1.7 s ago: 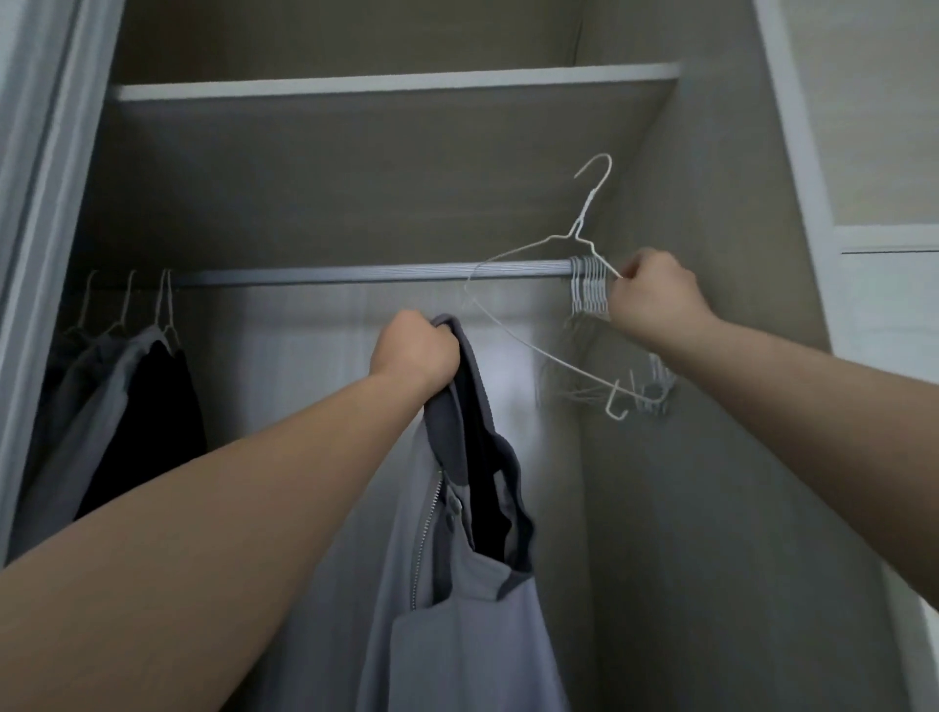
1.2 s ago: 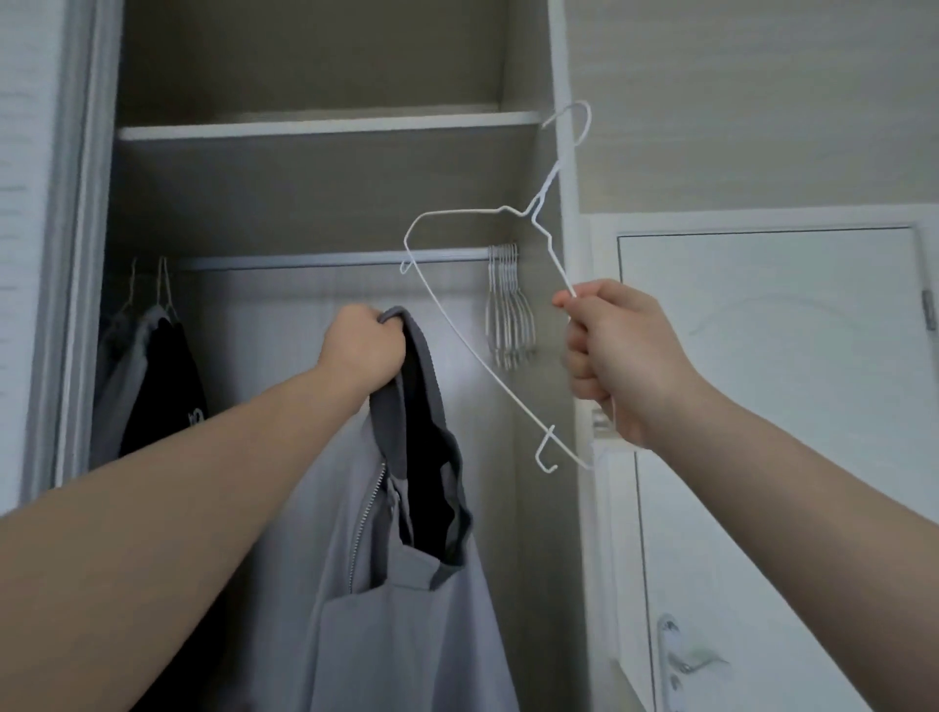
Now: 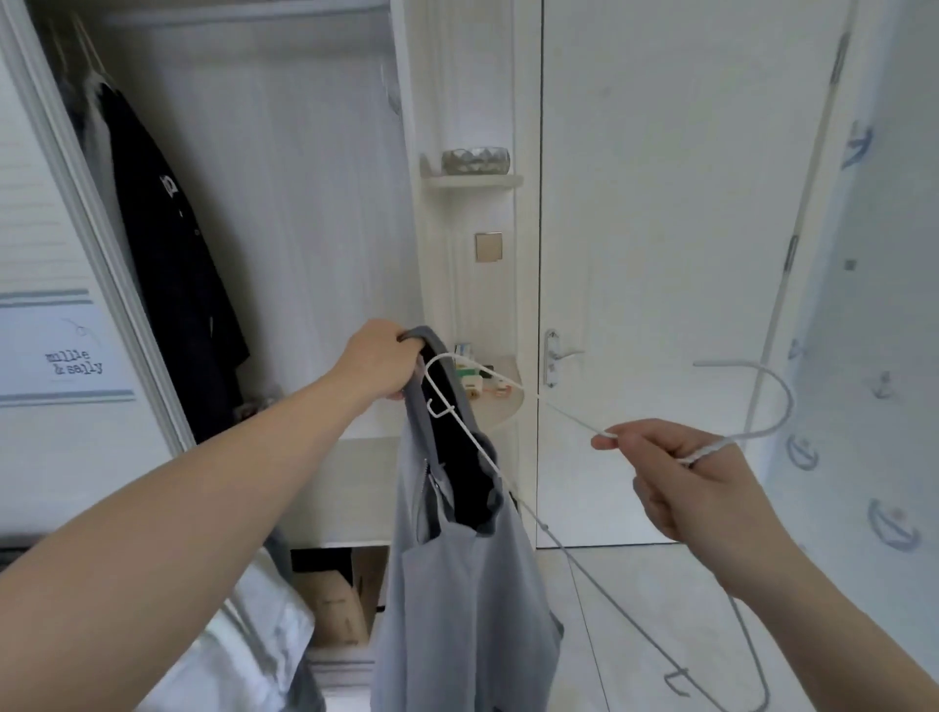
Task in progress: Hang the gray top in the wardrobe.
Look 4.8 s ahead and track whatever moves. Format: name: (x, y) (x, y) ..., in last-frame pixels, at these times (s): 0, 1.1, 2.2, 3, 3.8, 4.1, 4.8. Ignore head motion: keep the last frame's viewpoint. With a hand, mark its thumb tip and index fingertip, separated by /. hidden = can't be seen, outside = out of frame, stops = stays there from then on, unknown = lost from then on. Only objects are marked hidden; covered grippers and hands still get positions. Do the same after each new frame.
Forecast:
gray jacket with dark collar: (462, 573) outside outside outside outside outside outside
white wire hanger: (616, 506) (578, 658) (484, 587) (446, 666) (483, 650) (474, 607) (495, 571)
left hand: (408, 343)/(413, 365) (509, 494)/(483, 516) (439, 609)/(429, 646) (386, 691)/outside (460, 683)/outside (437, 630)/(456, 639) (441, 592)/(459, 575)
right hand: (626, 430)/(600, 440) (545, 540)/(531, 567) (497, 695)/(503, 702) (571, 700)/outside (499, 681)/(527, 672) (500, 634)/(502, 639) (501, 582)/(501, 572)

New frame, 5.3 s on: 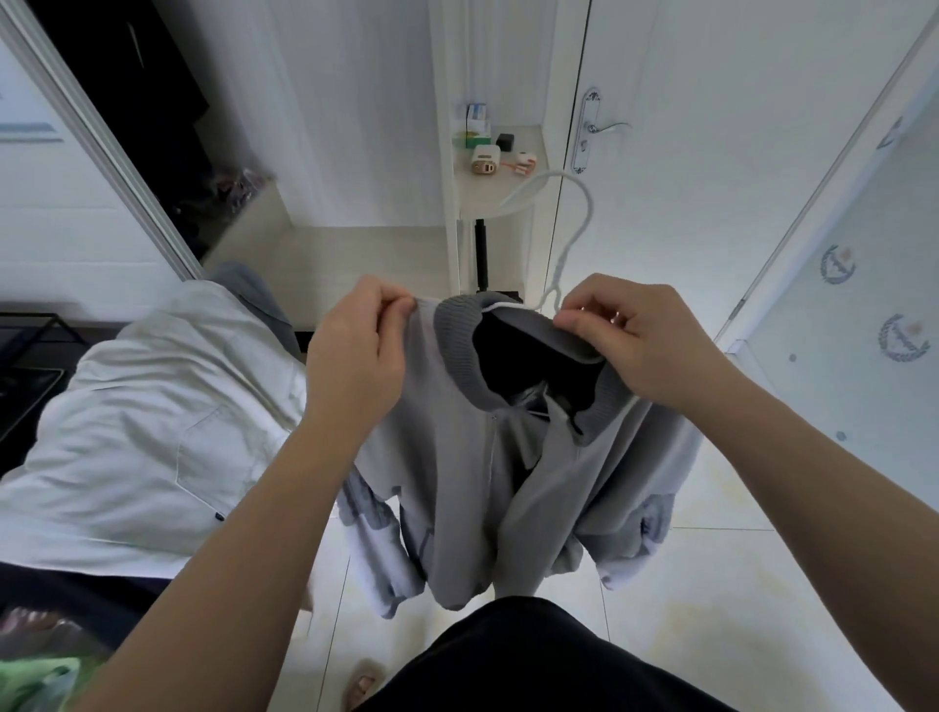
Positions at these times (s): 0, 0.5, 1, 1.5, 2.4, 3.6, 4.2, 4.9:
gray jacket with dark collar: (506, 455) (528, 435) (542, 429) (486, 416) (490, 384) (464, 257) (329, 6) outside
white wire hanger: (536, 313) (571, 277) (587, 266) (507, 204) (508, 176) outside outside outside
left hand: (398, 298)/(403, 309) (451, 309)/(445, 277) (471, 236)/(471, 271) (419, 187)/(415, 211) (417, 162)/(418, 191) outside outside outside
right hand: (563, 314)/(563, 325) (605, 277)/(600, 295) (594, 268)/(595, 277) (630, 261)/(616, 289) (605, 191)/(596, 217) (565, 8)/(594, 46) outside outside

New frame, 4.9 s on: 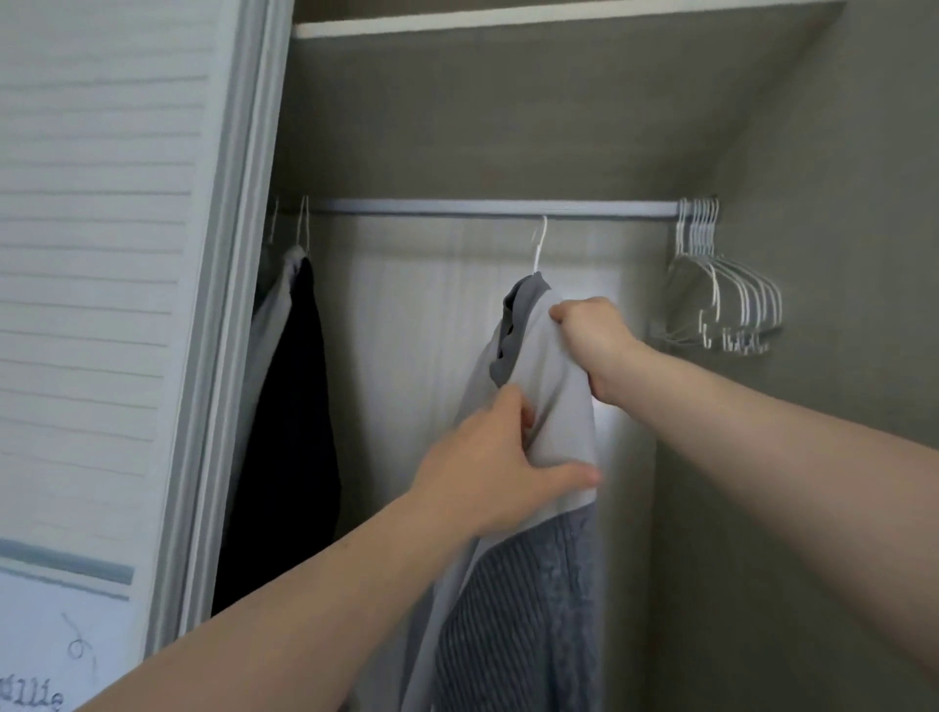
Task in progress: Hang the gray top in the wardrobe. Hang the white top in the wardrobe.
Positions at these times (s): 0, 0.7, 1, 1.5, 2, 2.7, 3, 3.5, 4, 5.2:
gray jacket with dark collar: (521, 521) (496, 401) (464, 408) (430, 411) (352, 406) (312, 413) (334, 420) (393, 479) hidden hidden
white wire hanger: (537, 267) (515, 234) (507, 241) (478, 239) (374, 237) (321, 239) (346, 247) hidden hidden hidden
left hand: (606, 478)/(535, 434) (490, 366)/(494, 353) (446, 366)/(449, 350) (412, 376)/(388, 332) (303, 375)/(309, 359) (281, 378)/(283, 361) (307, 385)/(307, 352) unknown
right hand: (557, 317)/(549, 319) (523, 265)/(522, 260) (486, 281)/(490, 283) (409, 276)/(418, 297) (331, 278)/(342, 296) (294, 292)/(293, 298) (318, 303)/(320, 268) outside unknown

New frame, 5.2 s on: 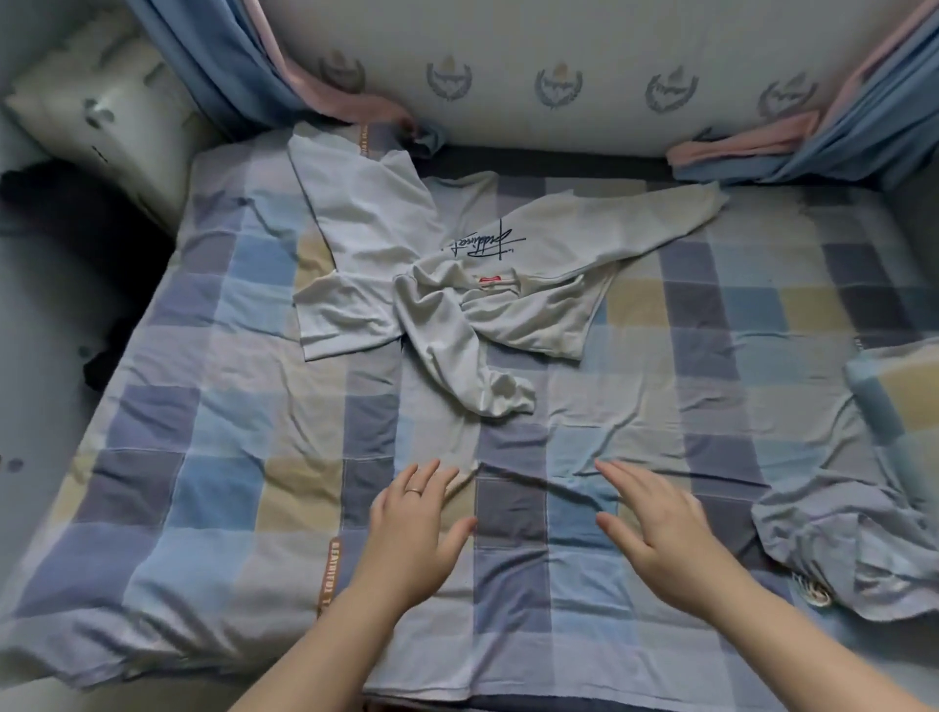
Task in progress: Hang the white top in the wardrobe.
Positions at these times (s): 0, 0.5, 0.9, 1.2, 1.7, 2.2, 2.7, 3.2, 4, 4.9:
white sweatshirt with black lettering: (506, 286) (506, 286) (499, 291) (498, 286) (513, 356) (525, 452) (599, 488) (596, 434) (638, 515) (562, 460)
left hand: (471, 515)/(455, 466) (495, 409)/(497, 383) (508, 350)/(505, 329) (496, 335)/(501, 332) (498, 411)/(498, 416) (486, 390)/(491, 416) (738, 354)/(738, 366) (846, 233)/(849, 239) (831, 528)/(620, 344) (580, 329)/(640, 357)
right hand: (601, 513)/(597, 460) (544, 386)/(550, 361) (536, 358)/(542, 333) (550, 348)/(541, 344) (565, 396)/(565, 402) (596, 354)/(627, 380) (825, 444)/(814, 282) (843, 465)/(877, 537) (838, 368)/(789, 379) (909, 519)/(863, 491)

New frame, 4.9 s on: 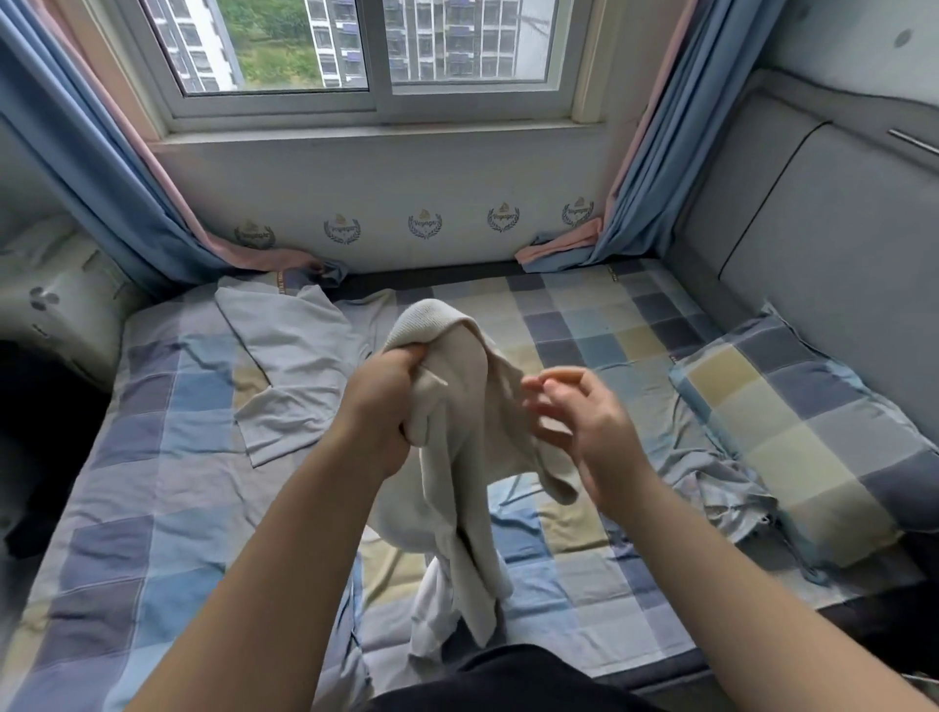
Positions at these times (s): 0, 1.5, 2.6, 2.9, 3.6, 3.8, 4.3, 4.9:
white sweatshirt with black lettering: (455, 448) (475, 461) (443, 480) (472, 479) (467, 475) (451, 476) (469, 464) (471, 458)
left hand: (416, 347)/(440, 352) (409, 333)/(436, 341) (392, 357)/(397, 370) (428, 414)/(419, 387) (450, 388)/(470, 397) (410, 383)/(438, 397) (434, 391)/(416, 375) (446, 425)/(458, 440)
right hand: (546, 386)/(536, 384) (520, 397)/(511, 416) (509, 462)/(507, 478) (530, 354)/(514, 381) (500, 391)/(481, 389) (491, 463)/(498, 413) (507, 429)/(509, 465) (525, 357)/(508, 353)

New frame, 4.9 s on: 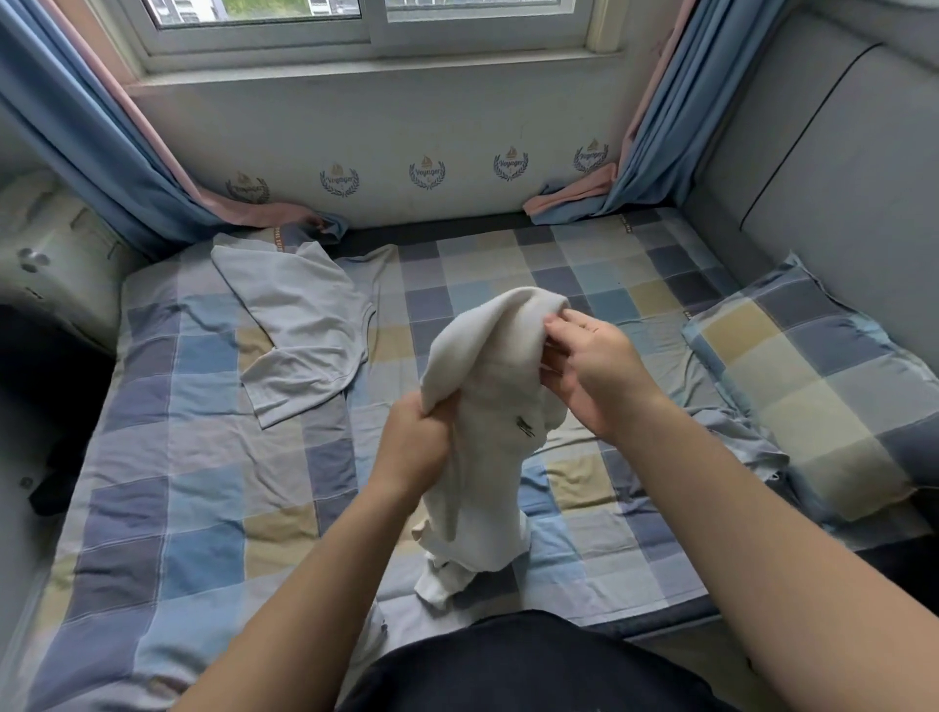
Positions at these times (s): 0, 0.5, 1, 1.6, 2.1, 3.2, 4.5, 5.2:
white sweatshirt with black lettering: (484, 426) (462, 453) (510, 432) (594, 396) (640, 457) outside hidden hidden
left hand: (457, 391)/(470, 407) (428, 319)/(438, 334) (562, 460)/(518, 415) (501, 352)/(521, 364) (673, 358)/(669, 382) unknown
right hand: (543, 317)/(524, 313) (488, 441)/(488, 459) (537, 330)/(523, 346) (750, 297)/(723, 300) (670, 407)/(669, 369) unknown

